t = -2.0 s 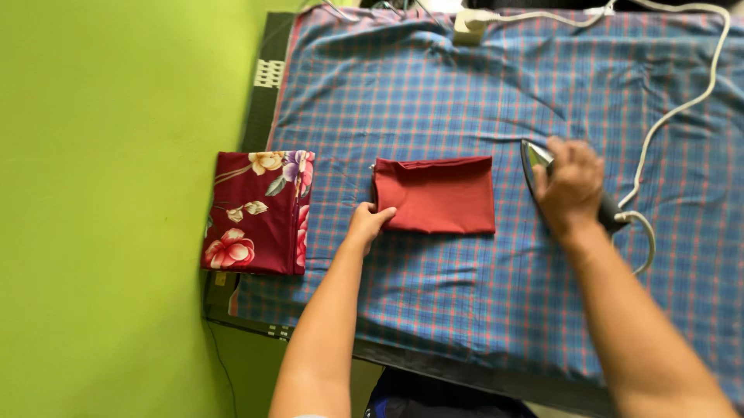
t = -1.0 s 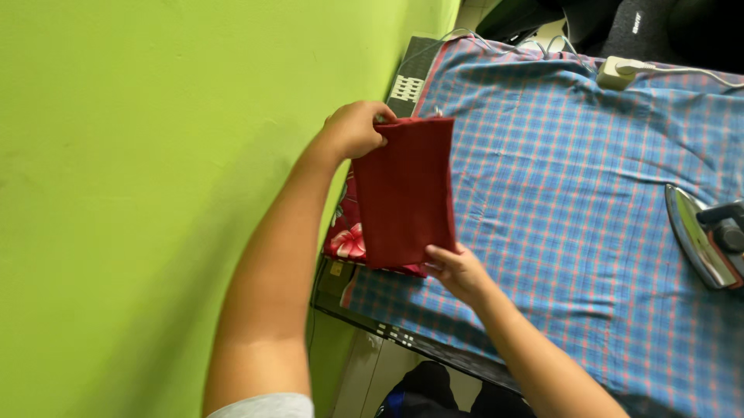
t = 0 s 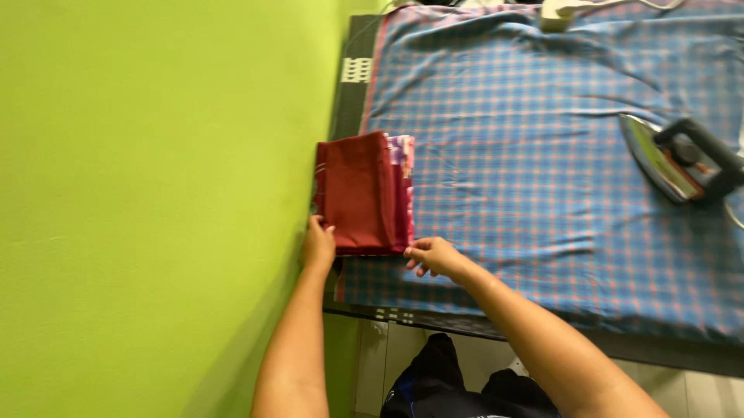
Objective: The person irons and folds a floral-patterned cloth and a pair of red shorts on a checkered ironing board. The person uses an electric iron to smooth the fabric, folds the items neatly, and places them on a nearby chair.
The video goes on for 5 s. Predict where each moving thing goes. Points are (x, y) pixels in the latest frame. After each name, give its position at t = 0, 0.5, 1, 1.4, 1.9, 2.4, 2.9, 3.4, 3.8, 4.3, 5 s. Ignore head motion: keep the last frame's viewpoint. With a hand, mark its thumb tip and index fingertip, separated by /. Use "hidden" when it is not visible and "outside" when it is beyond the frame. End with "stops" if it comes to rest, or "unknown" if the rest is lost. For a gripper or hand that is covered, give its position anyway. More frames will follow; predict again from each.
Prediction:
left hand: (331, 226)/(317, 216) (547, 190)/(539, 165) outside outside outside unknown
right hand: (410, 250)/(408, 253) outside/(734, 226) outside outside unknown

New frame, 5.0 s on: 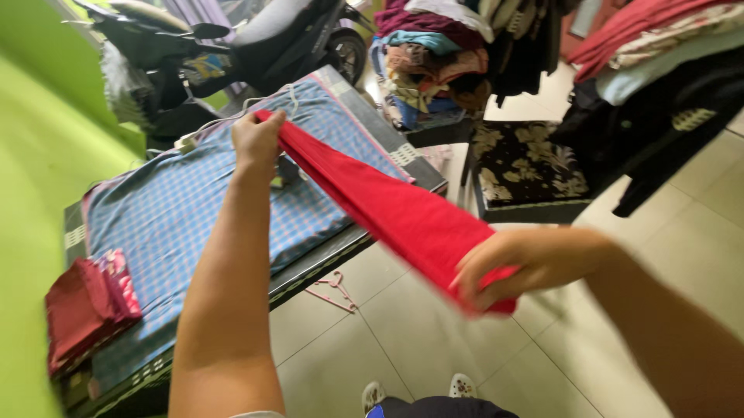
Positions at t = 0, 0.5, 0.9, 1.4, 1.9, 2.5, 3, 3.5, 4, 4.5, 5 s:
electric iron: (282, 172) (282, 172) (282, 172) (282, 172) (282, 172) (282, 172) (282, 172) (282, 172) (282, 172) (273, 156) (307, 134)
bright red cloth: (395, 215) (318, 251) (294, 266) (311, 262) (325, 222) (257, 222) (209, 220) (74, 66) (178, 182) (190, 187) (177, 196)
left hand: (285, 110)/(284, 114) (256, 194)/(271, 172) (234, 215)/(247, 194) (240, 222)/(242, 208) (251, 241)/(255, 238) (129, 204)/(124, 204) (62, 160)/(66, 165) unknown
right hand: (500, 288)/(488, 288) (279, 195)/(273, 182) (255, 203)/(249, 198) (259, 202)/(252, 198) (291, 152)/(291, 147) (269, 135)/(264, 130) (181, 94)/(182, 97) outside/(63, 1) (196, 234)/(185, 228) (260, 150)/(250, 135) (295, 124)/(286, 113)

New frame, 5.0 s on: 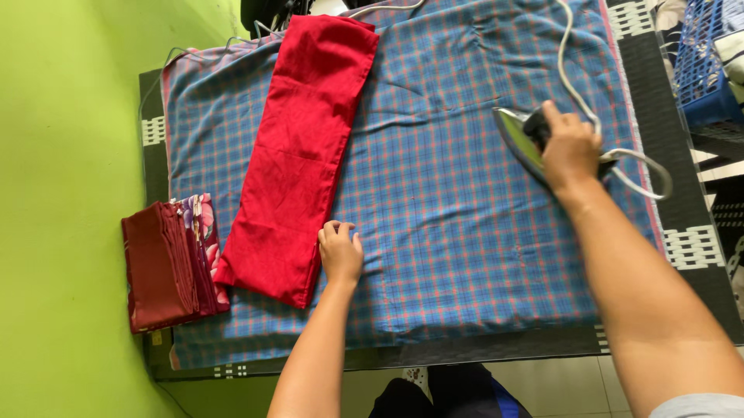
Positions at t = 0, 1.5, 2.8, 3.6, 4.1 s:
bright red cloth: (300, 157) (259, 239) (388, 187) stops
left hand: (355, 234)/(350, 227) (87, 407)/(94, 393) (237, 217)/(233, 212) (233, 216)/(227, 223) (244, 210)/(239, 216)
right hand: (545, 131)/(542, 102) (365, 166)/(363, 167) (523, 259)/(532, 259) (538, 210)/(544, 208) (519, 250)/(527, 254)

